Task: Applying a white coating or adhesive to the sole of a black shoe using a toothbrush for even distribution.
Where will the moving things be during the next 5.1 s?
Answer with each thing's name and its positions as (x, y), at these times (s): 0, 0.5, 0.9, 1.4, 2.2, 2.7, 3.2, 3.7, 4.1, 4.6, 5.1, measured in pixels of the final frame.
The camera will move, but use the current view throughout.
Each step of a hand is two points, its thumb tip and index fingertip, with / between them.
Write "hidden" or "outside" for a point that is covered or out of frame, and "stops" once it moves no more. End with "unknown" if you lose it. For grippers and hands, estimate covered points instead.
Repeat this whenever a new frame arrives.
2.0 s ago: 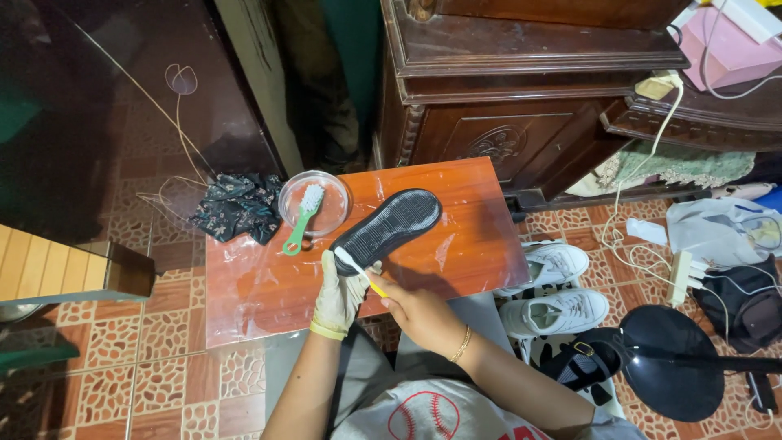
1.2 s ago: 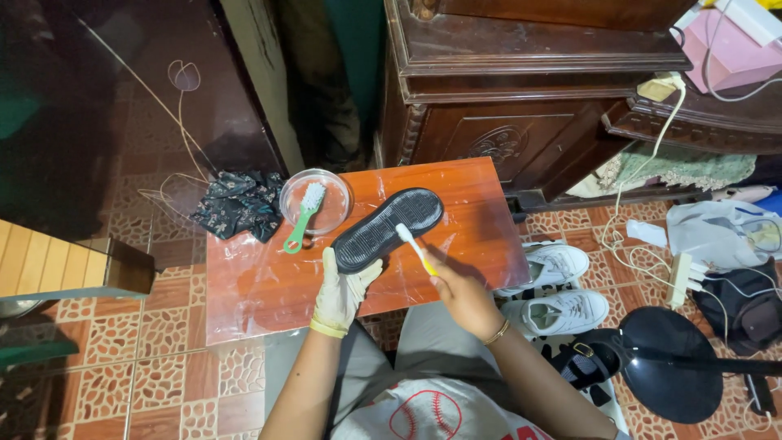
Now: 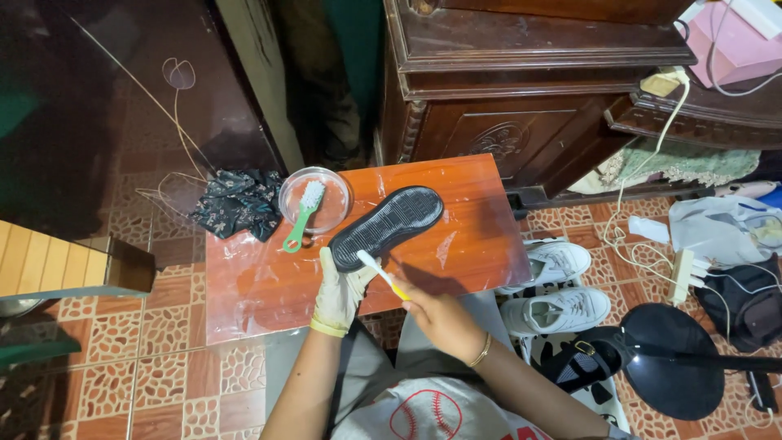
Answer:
yellow and white toothbrush: (391, 282) (380, 260) (395, 249) (373, 280) (404, 268) (368, 279) (393, 258) (376, 278) (405, 247) (391, 266) (420, 236)
right hand: (404, 303)/(391, 282) (395, 283)/(383, 259) (404, 275)/(393, 250) (392, 303)/(376, 278) (418, 292)/(404, 266) (385, 300)/(369, 276) (409, 282)/(397, 253) (396, 301)/(379, 275) (415, 270)/(403, 242) (406, 291)/(389, 262) (431, 260)/(419, 234)

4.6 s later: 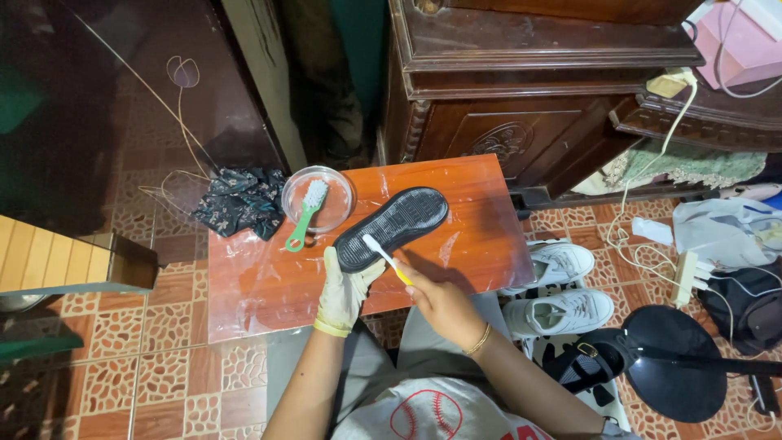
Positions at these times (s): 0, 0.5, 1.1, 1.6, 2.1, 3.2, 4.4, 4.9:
yellow and white toothbrush: (395, 266) (424, 237) (437, 220) (415, 241) (432, 224) (431, 236) (407, 260) (425, 241)
right hand: (409, 291)/(393, 262) (435, 260)/(423, 234) (449, 243)/(440, 218) (429, 263)/(418, 240) (443, 248)/(435, 222) (440, 259)/(430, 233) (414, 282)/(401, 259) (433, 261)/(423, 234)

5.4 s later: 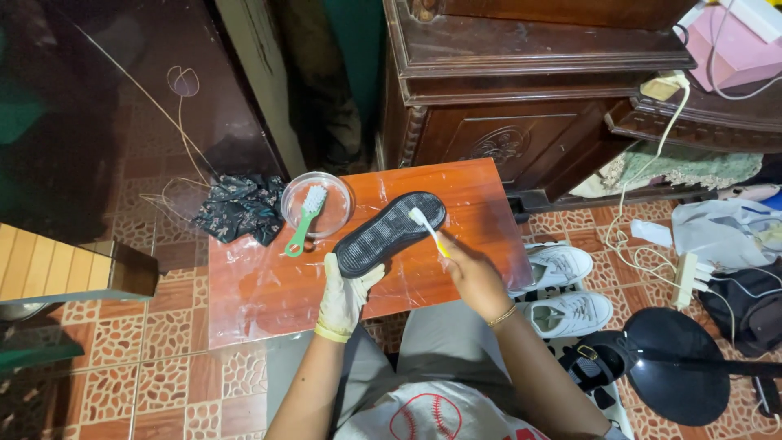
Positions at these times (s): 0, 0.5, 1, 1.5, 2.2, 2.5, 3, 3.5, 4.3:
yellow and white toothbrush: (436, 240) (423, 244) (431, 256) (424, 251) (447, 222) (429, 247) (444, 224) (434, 222) (438, 251)
right hand: (443, 261)/(433, 233) (435, 268)/(423, 239) (442, 272)/(423, 247) (433, 275)/(422, 244) (457, 244)/(449, 217) (442, 271)/(428, 242) (454, 248)/(444, 219) (446, 244)/(436, 219) (443, 266)/(431, 241)

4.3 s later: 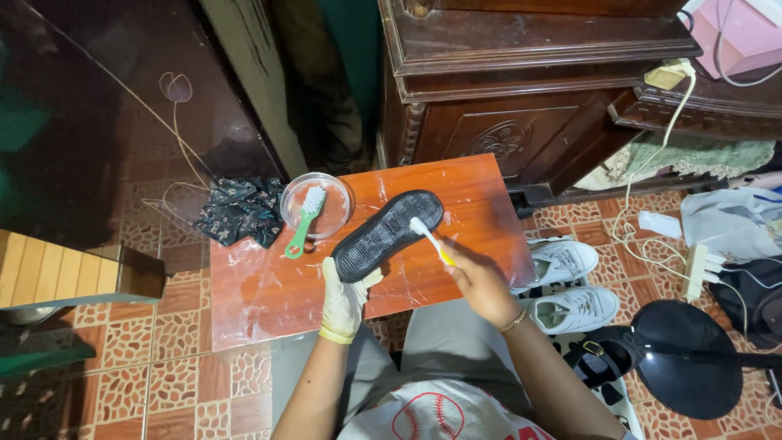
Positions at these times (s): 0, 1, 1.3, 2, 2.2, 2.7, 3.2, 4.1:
yellow and white toothbrush: (439, 249) (449, 215) (434, 234) (437, 257) (434, 263) (435, 257) (436, 255) (410, 249)
right hand: (443, 264)/(432, 239) (456, 234)/(447, 208) (444, 256)/(433, 227) (446, 283)/(440, 250) (442, 286)/(435, 253) (441, 279)/(437, 245) (433, 285)/(436, 245) (428, 269)/(410, 239)

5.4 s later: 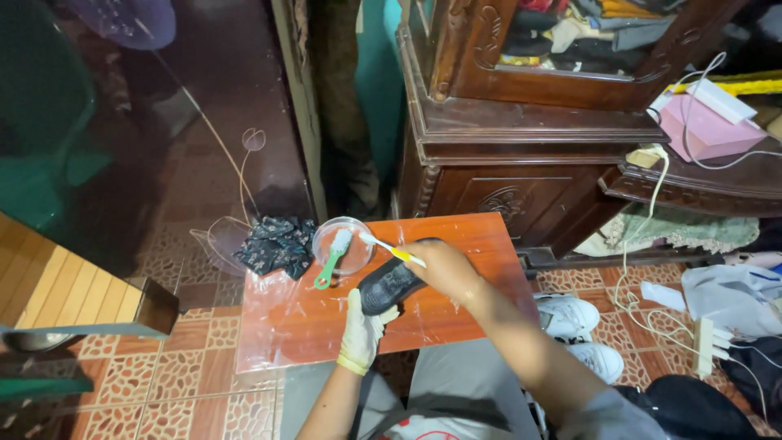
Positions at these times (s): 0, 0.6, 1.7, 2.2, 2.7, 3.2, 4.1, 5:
yellow and white toothbrush: (393, 251) (380, 250) (459, 264) (460, 268) (446, 284) (460, 282) (426, 306) (445, 293)
right hand: (409, 264)/(397, 248) (392, 254)/(387, 255) (469, 284)/(462, 262) (469, 289)/(462, 264) (460, 307)/(449, 277) (468, 306)/(462, 276) (437, 332)/(429, 303) (454, 315)/(448, 284)

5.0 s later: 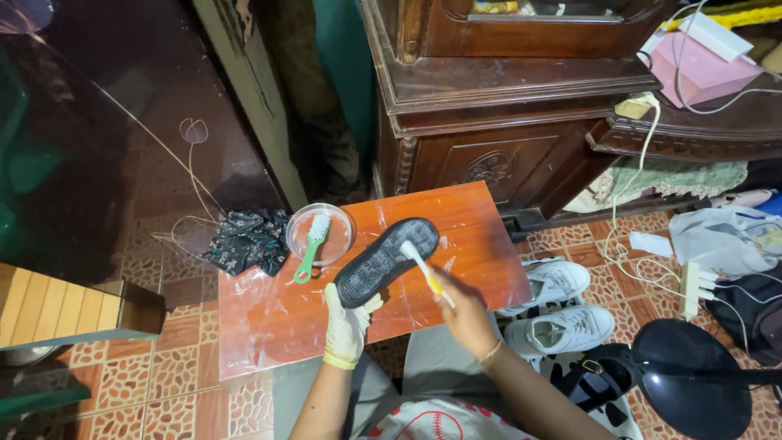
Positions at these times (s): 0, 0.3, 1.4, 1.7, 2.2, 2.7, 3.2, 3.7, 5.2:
yellow and white toothbrush: (429, 276) (423, 258) (386, 314) (420, 285) (405, 282) (404, 301) (450, 261) (372, 314) (317, 270)
right hand: (441, 298)/(431, 267) (432, 280)/(424, 255) (406, 335)/(387, 310) (424, 300)/(410, 272) (416, 305)/(407, 280) (419, 326)/(402, 284) (455, 282)/(448, 256) (383, 333)/(368, 312) (272, 254)/(276, 246)

